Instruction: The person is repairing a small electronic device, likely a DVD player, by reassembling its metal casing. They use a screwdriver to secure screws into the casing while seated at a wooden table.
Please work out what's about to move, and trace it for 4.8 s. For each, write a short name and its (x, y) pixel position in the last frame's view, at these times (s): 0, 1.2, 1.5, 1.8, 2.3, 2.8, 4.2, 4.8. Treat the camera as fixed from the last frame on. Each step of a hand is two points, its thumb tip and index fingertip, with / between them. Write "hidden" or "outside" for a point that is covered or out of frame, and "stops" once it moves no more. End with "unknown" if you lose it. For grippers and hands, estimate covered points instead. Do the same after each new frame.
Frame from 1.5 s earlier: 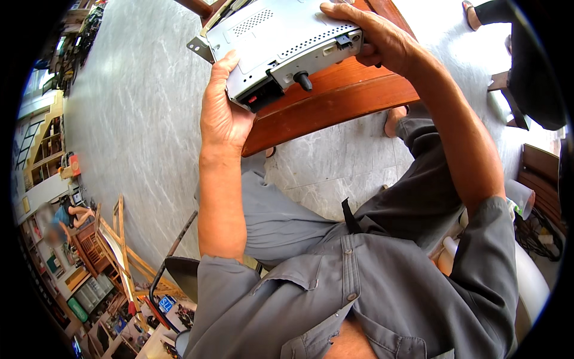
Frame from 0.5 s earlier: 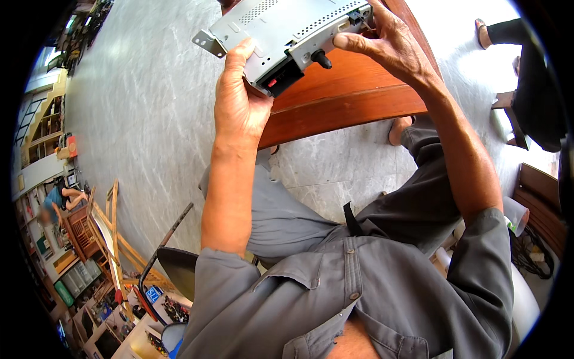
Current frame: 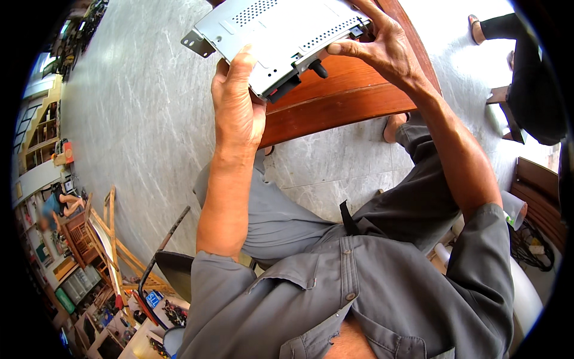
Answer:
silver metal player unit: (280, 38) (293, 44) (309, 58) (313, 56) (321, 45) stops
black screwdriver with green cap: hidden hidden hidden hidden hidden hidden (353, 36) outside
left hand: (250, 49)/(251, 40) (265, 60)/(264, 49) (277, 68)/(279, 61) (285, 61)/(290, 58) (294, 49)/(279, 63) (306, 60)/(281, 59) (314, 55)/(312, 62) outside
right hand: (330, 53)/outside (347, 46)/(349, 37) (352, 63)/(362, 59) (356, 63)/(367, 45) (357, 60)/(372, 42) (360, 54)/(370, 28) (363, 33)/(350, 28) outside

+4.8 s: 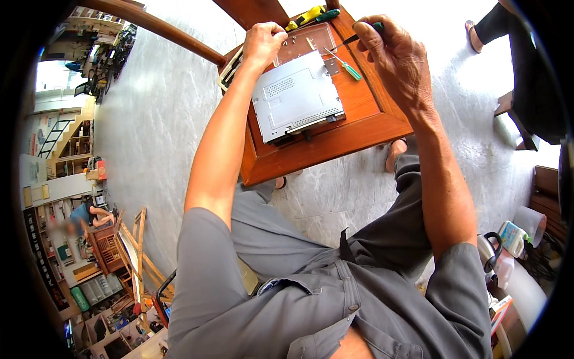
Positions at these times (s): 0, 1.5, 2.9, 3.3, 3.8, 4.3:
black screwdriver with green cap: (353, 39) (349, 44) (330, 49) stops
right hand: (358, 32)/(357, 27) (359, 28)/(358, 27) (327, 42)/(333, 39) (329, 44)/(335, 39) stops

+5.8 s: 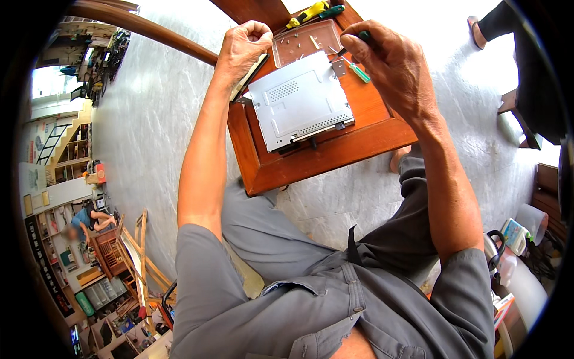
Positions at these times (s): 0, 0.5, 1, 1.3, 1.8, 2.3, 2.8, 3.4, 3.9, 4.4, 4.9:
black screwdriver with green cap: (345, 49) (340, 52) (346, 50) (344, 52) (343, 52) (345, 53) (344, 53) (339, 49) (350, 45) (338, 63) (322, 82)
small metal screw: hidden hidden hidden hidden hidden hidden hidden (289, 61) (291, 90) (292, 117) (299, 115)
left hand: (272, 35)/(271, 37) (280, 41)/(274, 40) (279, 38)/(277, 37) (268, 35)/(267, 34) (276, 44)/(271, 40) (275, 46)/(270, 44) (272, 44)/(268, 44) (274, 46)/(275, 44) (322, 131)/(326, 124) (289, 120)/(294, 115) (297, 120)/(301, 114)
right hand: (343, 43)/(346, 35) (337, 46)/(341, 39) (347, 42)/(355, 43) (343, 40)/(354, 42) (341, 42)/(352, 44) (345, 41)/(354, 43) (343, 41)/(353, 45) (341, 35)/(343, 38) (363, 35)/(357, 30) (353, 38)/(339, 43) (336, 62)/(328, 61)

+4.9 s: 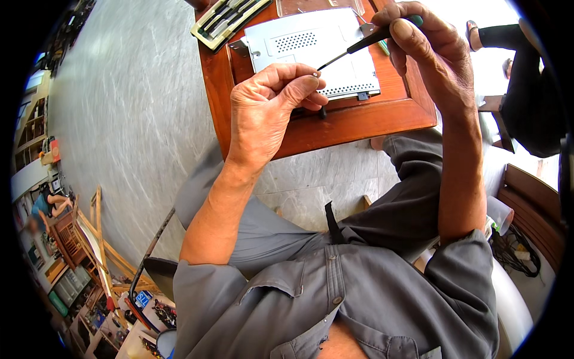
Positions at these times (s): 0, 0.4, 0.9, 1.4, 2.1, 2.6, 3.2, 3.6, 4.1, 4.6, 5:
black screwdriver with green cap: (370, 40) (368, 44) (365, 47) (364, 52) (375, 37) (347, 51) (309, 73) (310, 77) (307, 83) stops
small metal screw: (316, 74) (316, 74) (317, 75) (320, 75) (342, 54) (335, 50) (307, 76) (311, 86) (306, 88) stops
right hand: (400, 24)/(381, 20) (399, 28)/(379, 22) (378, 39)/(369, 22) (370, 47)/(373, 36) (392, 22)/(388, 15) (365, 16)/(366, 6) (302, 33)/(310, 25) (299, 54)/(314, 45) (292, 65)/(313, 56) stops

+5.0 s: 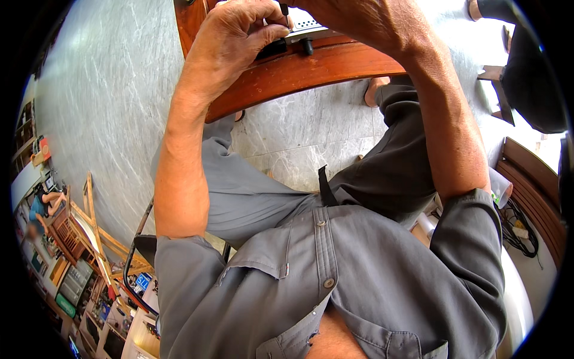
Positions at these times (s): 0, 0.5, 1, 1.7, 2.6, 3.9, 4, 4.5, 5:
black screwdriver with green cap: (284, 8) (285, 10) (287, 11) hidden outside outside outside outside outside
small metal screw: (290, 29) (290, 30) (291, 28) hidden (295, 12) (293, 18) (293, 19) hidden hidden
left hand: (280, 33)/(274, 21) (283, 32)/(281, 24) (285, 31)/(284, 30) (282, 21)/(282, 16) (296, 16)/(289, 9) (292, 18)/outside (292, 19)/outside (301, 16)/(291, 10) (299, 16)/outside

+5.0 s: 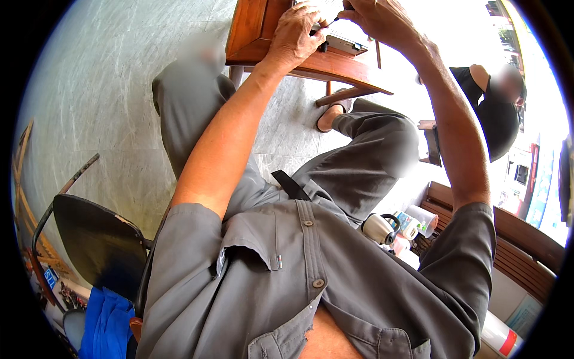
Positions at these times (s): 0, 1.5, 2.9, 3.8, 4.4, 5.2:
left hand: (325, 31)/(323, 13) (326, 32)/(325, 15) (324, 36)/(293, 7) stops

